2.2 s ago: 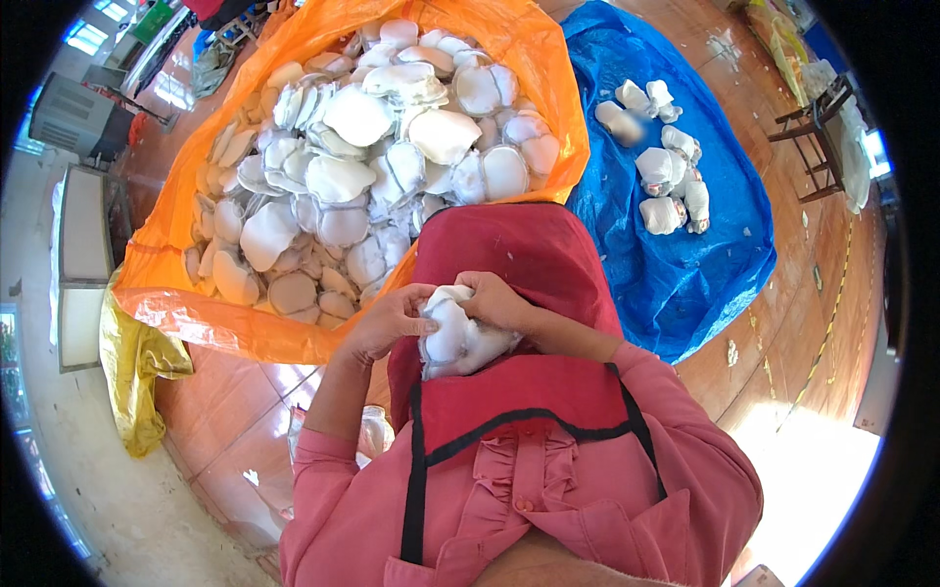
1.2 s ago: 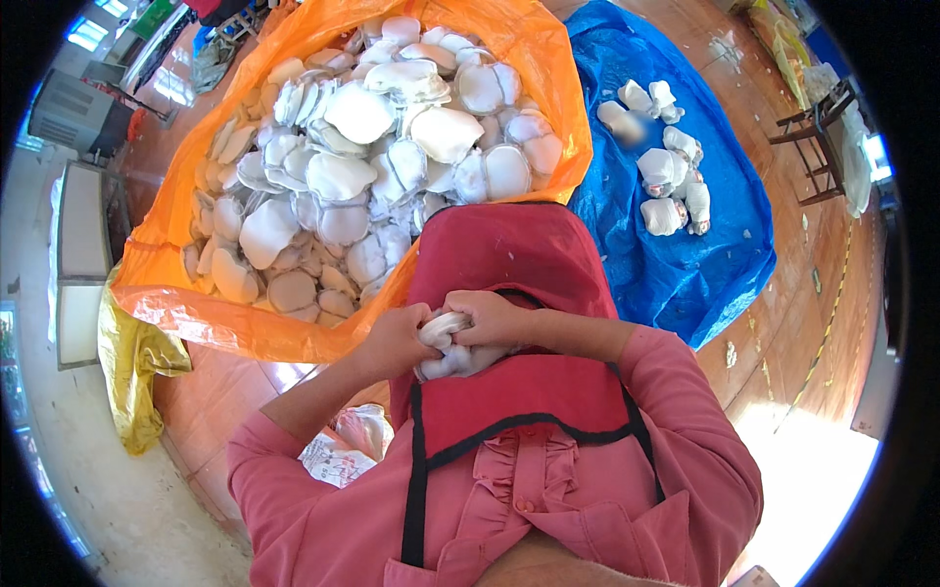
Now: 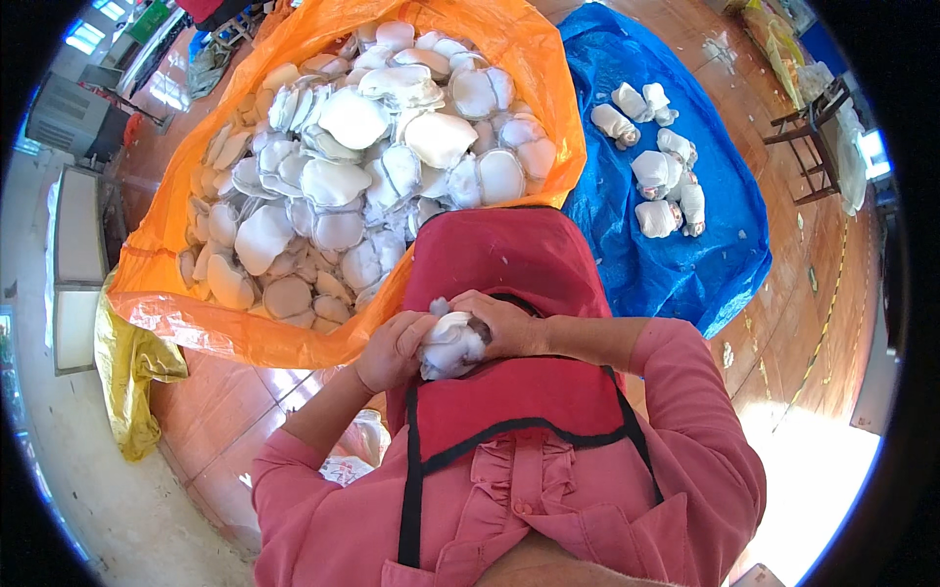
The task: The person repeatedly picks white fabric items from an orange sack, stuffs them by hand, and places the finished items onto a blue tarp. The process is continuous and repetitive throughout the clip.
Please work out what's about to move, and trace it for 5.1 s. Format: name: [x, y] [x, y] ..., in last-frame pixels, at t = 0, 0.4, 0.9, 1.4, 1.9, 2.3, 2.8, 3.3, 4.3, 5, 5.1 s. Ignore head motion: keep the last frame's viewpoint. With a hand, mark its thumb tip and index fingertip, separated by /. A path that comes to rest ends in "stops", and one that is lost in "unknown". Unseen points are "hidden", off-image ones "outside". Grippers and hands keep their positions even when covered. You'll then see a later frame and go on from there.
white and grey plush fabric piece: [452, 342] [447, 306] [454, 298] [455, 315] [459, 306] [455, 304] [456, 309] [462, 312] [471, 320] stops
left hand: [423, 350]/[436, 323] [429, 310]/[425, 274] [440, 296]/[425, 264] [441, 304]/[431, 289] [445, 300]/[427, 289] [440, 300]/[428, 295] [434, 300]/[423, 293] [446, 312]/[438, 307] [459, 333]/[456, 324] stops
right hand: [468, 359]/[452, 315] [461, 330]/[454, 286] [464, 307]/[456, 273] [461, 322]/[457, 286] [457, 310]/[454, 278] [449, 306]/[454, 279] [465, 290]/[460, 280] [461, 295]/[457, 280] [466, 309]/[467, 293] [472, 301]/[475, 302] [471, 304]/[475, 303]

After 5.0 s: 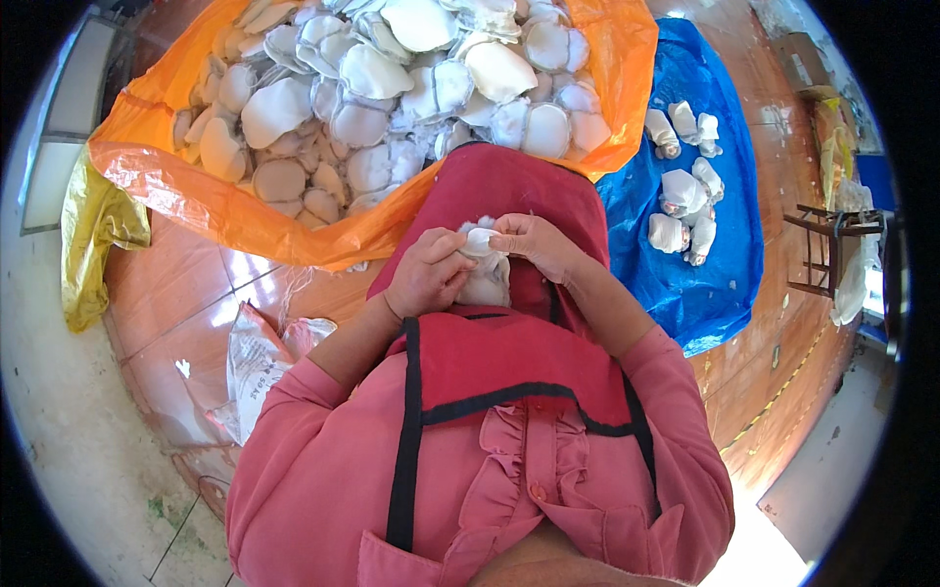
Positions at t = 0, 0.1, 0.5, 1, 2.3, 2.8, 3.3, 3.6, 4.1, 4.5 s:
left hand: [466, 271]/[468, 265] [467, 271]/[468, 265] [467, 263]/[469, 259] [464, 246]/[461, 216] [478, 267]/[468, 251] [478, 265]/[471, 241] [476, 250]/[473, 237] [477, 241]/[473, 228] [475, 246]/[471, 232] [474, 261]/[472, 252]
right hand: [490, 242]/[491, 244] [488, 244]/[491, 245] [482, 245]/[491, 236] [481, 236]/[488, 227] [490, 254]/[497, 239] [497, 275]/[499, 252] [486, 264]/[499, 247] [488, 264]/[498, 244] [481, 269]/[497, 235] [479, 263]/[496, 235]

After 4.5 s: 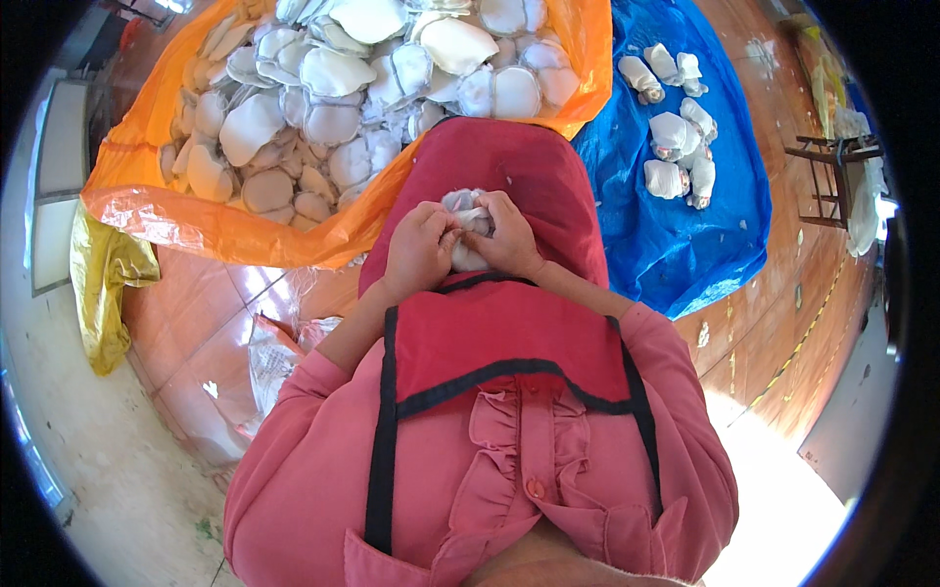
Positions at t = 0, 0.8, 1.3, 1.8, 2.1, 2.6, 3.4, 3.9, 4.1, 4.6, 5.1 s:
white and grey plush fabric piece: [467, 227] [465, 225] [472, 231] [458, 232] [445, 233] [429, 235] [449, 246] [434, 231] [423, 213] [428, 221] [419, 234]
left hand: [455, 233]/[451, 224] [452, 213]/[444, 200] [450, 218]/[454, 202] [434, 249]/[447, 235] [420, 248]/[427, 226] [428, 218]/[427, 201] [426, 228]/[432, 214] [406, 188]/[407, 185] [388, 176]/[391, 175] [390, 180]/[389, 179] [378, 174]/[382, 188]
right hand: [463, 234]/[476, 204] [463, 219]/[479, 205] [476, 247]/[477, 221] [468, 239]/[471, 217] [456, 231]/[457, 223] [444, 234]/[441, 229] [459, 240]/[460, 227] [444, 225]/[456, 218] [440, 227]/[452, 219] [429, 207]/[436, 201] [435, 227]/[445, 222]

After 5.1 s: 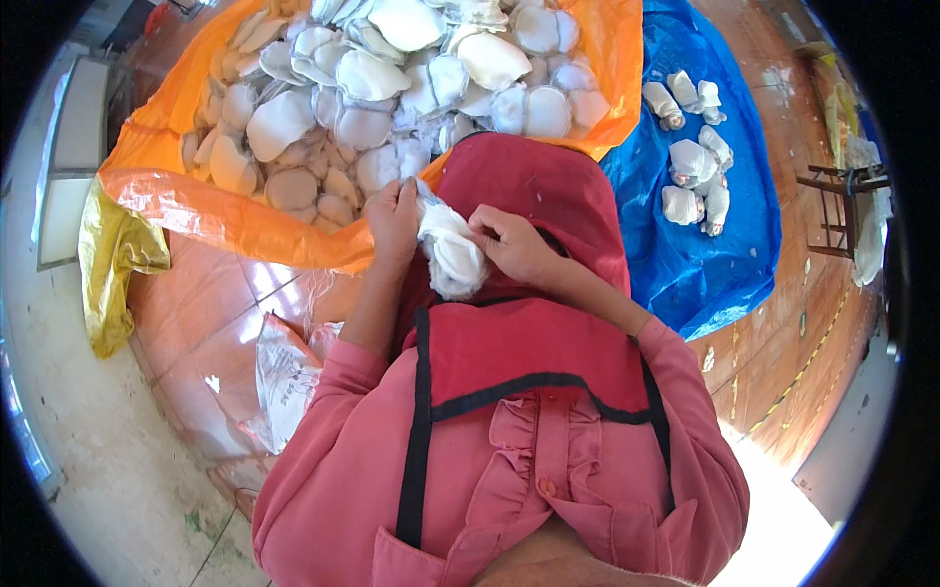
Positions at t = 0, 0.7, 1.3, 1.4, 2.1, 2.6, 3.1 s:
white and grey plush fabric piece: [449, 245] [462, 270] [493, 243] [491, 229] [481, 225] [467, 223] [462, 210]
left hand: [412, 182]/[414, 196] [461, 258]/[456, 248] [480, 216]/[471, 209] [476, 201]/[468, 197] [468, 196]/[447, 188] [442, 183]/[428, 187] [426, 204]/[412, 184]
right hand: [467, 239]/[478, 235] [471, 250]/[475, 241] [502, 185]/[502, 196] [505, 171]/[502, 184] [480, 206]/[493, 208] [464, 215]/[480, 218] [522, 177]/[517, 178]

